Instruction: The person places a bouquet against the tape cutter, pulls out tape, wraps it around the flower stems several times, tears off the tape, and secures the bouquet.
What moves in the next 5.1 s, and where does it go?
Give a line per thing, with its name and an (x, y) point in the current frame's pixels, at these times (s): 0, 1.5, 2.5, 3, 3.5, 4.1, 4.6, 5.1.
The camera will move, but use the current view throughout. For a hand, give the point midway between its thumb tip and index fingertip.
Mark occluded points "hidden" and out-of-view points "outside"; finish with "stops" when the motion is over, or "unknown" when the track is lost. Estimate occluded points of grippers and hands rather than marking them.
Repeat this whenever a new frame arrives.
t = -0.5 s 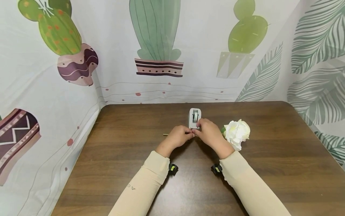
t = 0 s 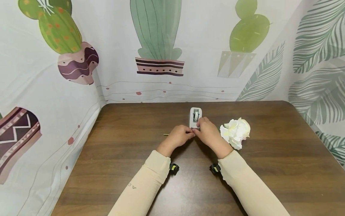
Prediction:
bouquet of white and pink flowers: (229, 133) (230, 133) (230, 110) (223, 92) (224, 85) (227, 82) (226, 82) (225, 79)
left hand: (191, 135) (191, 136) (193, 122) (188, 115) (193, 114) (193, 119) stops
right hand: (192, 128) (193, 128) (194, 116) (198, 115) (196, 111) (199, 112) (197, 110) (196, 110)

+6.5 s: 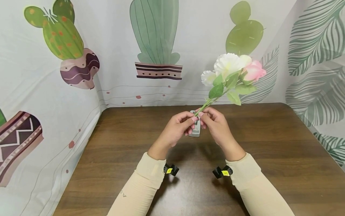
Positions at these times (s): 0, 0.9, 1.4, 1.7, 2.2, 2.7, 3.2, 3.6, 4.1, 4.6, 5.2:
bouquet of white and pink flowers: (225, 88) (226, 89) (227, 89) (228, 90) (225, 91) (216, 84) (208, 79) (208, 78) (175, 82) (165, 93) (164, 100)
left hand: (192, 119) (191, 117) (193, 117) (193, 117) (194, 119) (192, 115) (190, 112) (191, 113) (181, 105) (170, 102) (166, 105)
right hand: (194, 113) (193, 114) (194, 113) (194, 113) (194, 115) (194, 112) (185, 120) (185, 121) (182, 125) (177, 130) (174, 138)

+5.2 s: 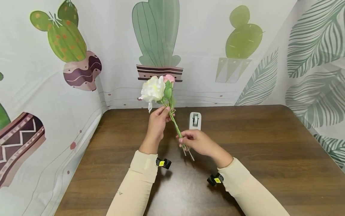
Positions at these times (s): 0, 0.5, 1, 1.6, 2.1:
bouquet of white and pink flowers: (165, 102) (168, 108) (171, 116) (172, 121) (173, 124)
left hand: (167, 106) (169, 112) (171, 121) (171, 127) (171, 131)
right hand: (174, 139) (174, 146) (175, 150) (175, 154) (175, 156)

